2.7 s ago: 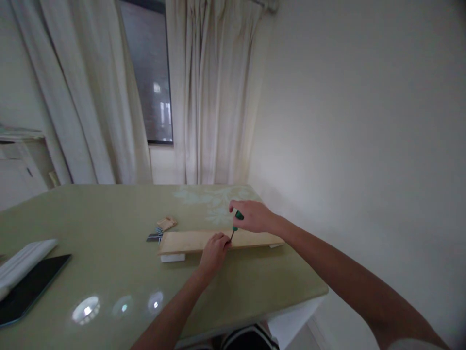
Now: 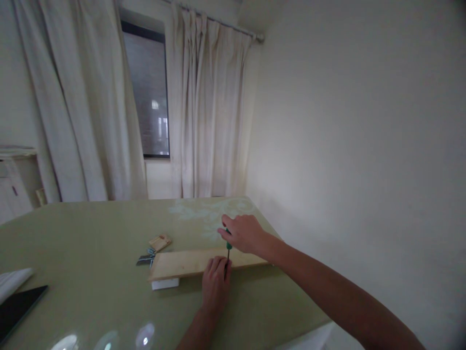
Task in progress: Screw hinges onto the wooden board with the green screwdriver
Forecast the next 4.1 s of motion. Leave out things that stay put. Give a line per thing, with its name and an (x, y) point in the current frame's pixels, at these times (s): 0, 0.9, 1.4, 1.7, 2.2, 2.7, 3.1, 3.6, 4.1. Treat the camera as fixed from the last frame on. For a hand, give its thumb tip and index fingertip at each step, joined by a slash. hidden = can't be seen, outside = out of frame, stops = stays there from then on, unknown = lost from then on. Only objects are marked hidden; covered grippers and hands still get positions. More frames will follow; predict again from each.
green screwdriver: (229, 245) (258, 266) (252, 273) (255, 273) (255, 274) (254, 273) (255, 273) (255, 273) (233, 245)
small metal hinge: hidden hidden hidden hidden (220, 262) (220, 262) (176, 261) (118, 259) hidden
left hand: (228, 261)/(230, 264) (229, 257)/(227, 266) (230, 260)/(227, 263) (225, 258)/(223, 262) (161, 245)/(163, 245) (135, 259)/(138, 256) (223, 277)/(232, 268) (118, 260)/(120, 256) (132, 272)/(137, 271)
right hand: (220, 233)/(225, 226) (274, 276)/(264, 273) (269, 282)/(258, 281) (271, 282)/(259, 280) (271, 282)/(261, 282) (271, 282)/(261, 282) (271, 282)/(260, 282) (269, 280)/(259, 282) (243, 250)/(244, 244)

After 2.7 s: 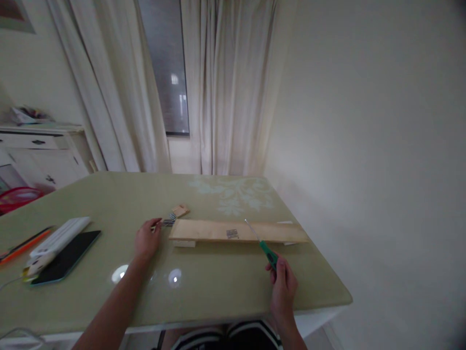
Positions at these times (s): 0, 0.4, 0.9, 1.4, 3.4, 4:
green screwdriver: (265, 249) (265, 249) (265, 250) (245, 222) (189, 216) (189, 216)
long wooden board: (239, 231) (239, 231) (239, 231) (239, 231) (236, 234) (223, 247)
small metal hinge: (232, 234) (193, 228) (147, 220) hidden hidden (155, 230)
left hand: (160, 221)/(163, 220) (234, 248)/(244, 241) (147, 220)/(149, 218) (159, 231)/(163, 231) (177, 230)/(177, 224) (173, 270)/(179, 242)
right hand: (281, 260)/(271, 258) (281, 260)/(270, 258) (279, 258)/(269, 258) (254, 227)/(256, 221) unknown

